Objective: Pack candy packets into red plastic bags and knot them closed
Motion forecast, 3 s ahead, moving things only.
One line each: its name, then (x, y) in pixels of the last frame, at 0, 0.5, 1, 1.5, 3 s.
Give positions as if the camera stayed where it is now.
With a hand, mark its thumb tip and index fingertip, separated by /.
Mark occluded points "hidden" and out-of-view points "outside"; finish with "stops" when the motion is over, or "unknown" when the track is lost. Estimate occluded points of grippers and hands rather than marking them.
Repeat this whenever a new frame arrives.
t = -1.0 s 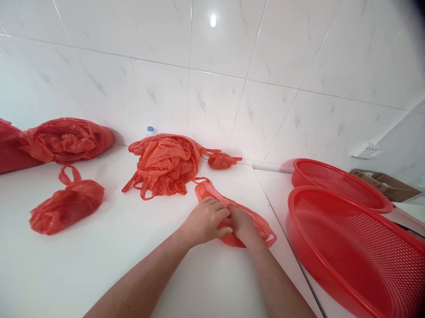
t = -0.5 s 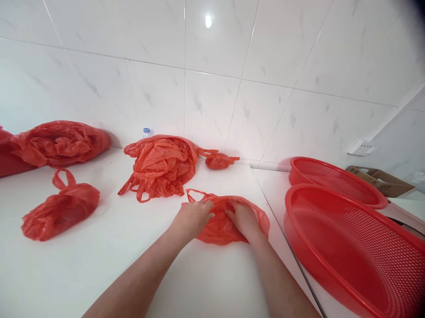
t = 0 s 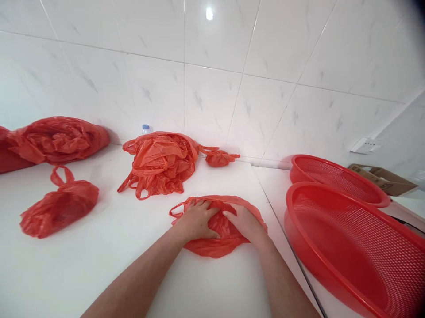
red plastic bag: (220, 225) (219, 228) (217, 225) (210, 212) (222, 211)
left hand: (219, 239)/(222, 212) (227, 242)/(231, 210) (224, 237)/(224, 212) (219, 214)/(228, 212) (205, 194)/(206, 194)
right hand: (228, 211)/(221, 206) (234, 211)/(229, 210) (242, 199)/(240, 206) (240, 203)/(245, 202) (221, 219)/(217, 207)

